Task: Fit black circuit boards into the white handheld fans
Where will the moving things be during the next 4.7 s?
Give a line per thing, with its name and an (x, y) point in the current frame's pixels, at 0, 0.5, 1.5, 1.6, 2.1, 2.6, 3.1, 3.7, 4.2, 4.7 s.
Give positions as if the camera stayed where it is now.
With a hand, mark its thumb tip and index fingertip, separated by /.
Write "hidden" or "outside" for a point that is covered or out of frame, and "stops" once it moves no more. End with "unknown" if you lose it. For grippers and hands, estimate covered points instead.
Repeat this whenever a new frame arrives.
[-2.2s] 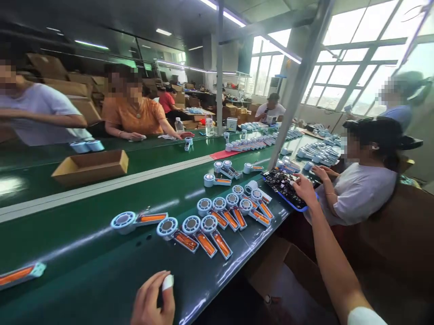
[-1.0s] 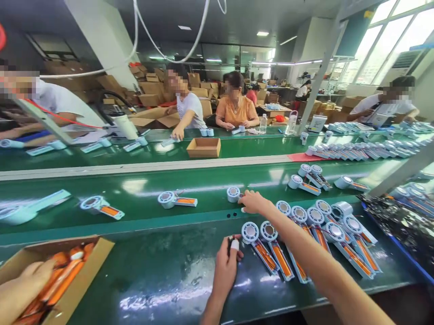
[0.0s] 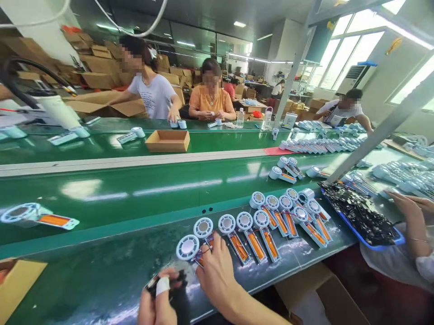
white handheld fan with orange battery: (194, 254) (212, 263) (209, 263) (209, 263) (205, 268) (206, 270) (207, 265) (207, 265) (214, 273) (210, 273)
white handheld fan with orange battery: (208, 235) (217, 242) stops
black circuit board: hidden (181, 285) (191, 290) (189, 293) (201, 291) (203, 291) (202, 289) (203, 288) (196, 293) (191, 299)
right hand: (199, 268)/(201, 252) (228, 279)/(215, 272) (215, 288)/(205, 280) (212, 290)/(203, 281) (217, 280)/(203, 285) (214, 282)/(206, 289) (214, 283)/(203, 289) (214, 281)/(204, 286) (230, 268)/(221, 257) (203, 292)/(193, 292)

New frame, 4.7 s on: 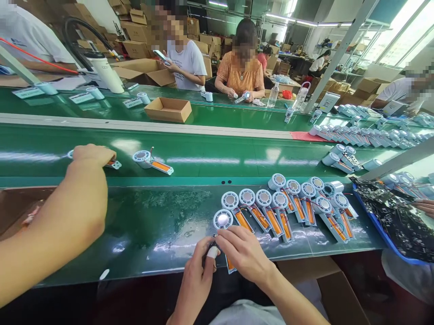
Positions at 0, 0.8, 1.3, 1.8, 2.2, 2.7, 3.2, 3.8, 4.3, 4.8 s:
black circuit board: (210, 250) (212, 240) (213, 244) (212, 246) (211, 248) (209, 249) (214, 244) (213, 245) (212, 245) (218, 250)
left hand: (212, 250)/(216, 241) (217, 244)/(219, 248) (213, 247)/(216, 237) (213, 250)/(221, 237) (215, 247)/(221, 237) (214, 248)/(218, 237) (209, 254)/(227, 239) (209, 252)/(224, 238) (206, 250)/(215, 233) (214, 250)/(220, 238)
right hand: (220, 247)/(211, 245) (225, 245)/(214, 242) (225, 235)/(219, 238) (229, 237)/(224, 242) (227, 235)/(223, 237) (229, 235)/(221, 232) (229, 233)/(220, 234) (229, 236)/(218, 236) (227, 234)/(217, 236) (228, 238)/(220, 240)

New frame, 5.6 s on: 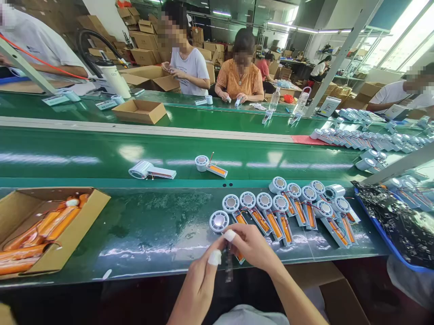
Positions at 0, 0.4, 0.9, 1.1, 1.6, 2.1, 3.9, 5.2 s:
white handheld fan with orange battery: (226, 234) (222, 233) (221, 245) (220, 240) (222, 240) (220, 240) (219, 231) (206, 218)
black circuit board: (229, 262) (239, 266) (240, 260) (238, 263) (243, 261) (240, 232) (233, 243) (212, 227)
left hand: (213, 250)/(223, 238) (225, 231)/(231, 244) (220, 235)/(225, 238) (226, 241)/(224, 234) (229, 250)/(228, 231) (226, 239)/(228, 236) (214, 236)/(215, 225) (205, 220)/(204, 209)
right hand: (224, 235)/(219, 240) (223, 252)/(224, 249) (239, 236)/(234, 233) (238, 242)/(233, 240) (247, 236)/(239, 234) (247, 236)/(241, 238) (232, 246)/(227, 229) (214, 242)/(219, 219)

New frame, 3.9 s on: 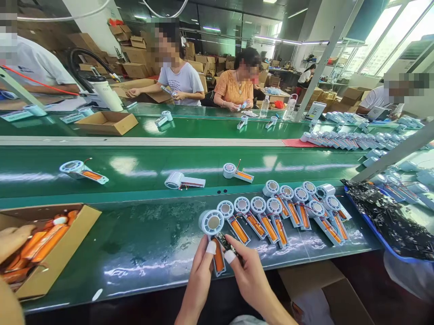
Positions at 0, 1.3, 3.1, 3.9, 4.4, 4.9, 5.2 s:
white handheld fan with orange battery: (215, 238) (201, 226) (203, 231) stops
white handheld fan with orange battery: (233, 221) (233, 221) (233, 221) (232, 220) (232, 239) (230, 245) (231, 246)
black circuit board: (229, 249) (209, 236) (200, 243) stops
black circuit board: hidden hidden hidden (219, 241) (216, 241) (214, 252) (214, 252)
left hand: (210, 244)/(211, 233) (199, 228)/(198, 217) unknown
right hand: (227, 252)/(221, 235) (210, 251)/(214, 226) (352, 206)/(359, 206) (240, 232)/(234, 233) (233, 243)/(222, 243) (232, 245)/(223, 245) (228, 246)/(220, 247)

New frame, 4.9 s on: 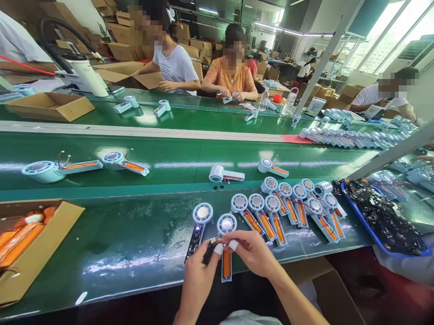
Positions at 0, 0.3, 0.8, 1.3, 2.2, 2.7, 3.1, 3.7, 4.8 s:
black circuit board: (210, 251) (209, 251) (210, 247) (213, 248) (220, 250) (212, 253) (215, 247) (209, 257) (217, 248)
left hand: (221, 247)/(222, 244) (222, 246)/(222, 245) (223, 243)/(221, 246) (217, 246)/(219, 252) (219, 254)/(227, 257) (210, 257)/(212, 244) (212, 260)/(221, 252) (219, 248)/(221, 250) (212, 256)/(219, 244)
right hand: (229, 244)/(219, 244) (225, 245)/(217, 246) (228, 248)/(218, 247) (230, 243)/(221, 246) (228, 245)/(222, 248) (243, 243)/(230, 241) (228, 249)/(216, 252) (227, 246)/(215, 249) (229, 242)/(222, 246)

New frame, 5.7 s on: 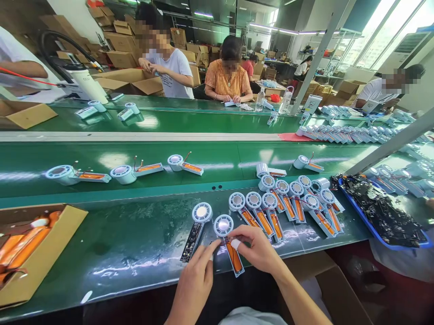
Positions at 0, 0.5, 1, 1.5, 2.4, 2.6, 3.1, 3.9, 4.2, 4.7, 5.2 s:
white handheld fan with orange battery: (229, 242) (228, 242) (226, 237) (226, 236) (233, 240) (231, 245) (227, 243) (225, 240) (228, 238) (228, 234) (229, 233)
black circuit board: (212, 250) (210, 252) (214, 246) (218, 246) (251, 260) (251, 265) (249, 260) (235, 263) (240, 258) (242, 251) (243, 251)
left hand: (205, 258)/(220, 240) (202, 263)/(222, 246) (208, 253)/(213, 242) (215, 255)/(219, 243) (227, 248)/(228, 242) (235, 247)/(236, 240) (223, 244)/(226, 234) (222, 238)/(230, 234) (226, 248)/(225, 229) (230, 240)/(229, 229) (227, 236)/(227, 226)
right hand: (233, 240)/(225, 241) (227, 243)/(223, 242) (229, 240)/(218, 242) (226, 239)/(219, 242) (231, 239)/(233, 244) (230, 245)/(232, 250) (235, 241)/(235, 238) (223, 274)/(238, 284) (235, 244)/(242, 270) (234, 252)/(235, 251) (242, 256)/(240, 236)

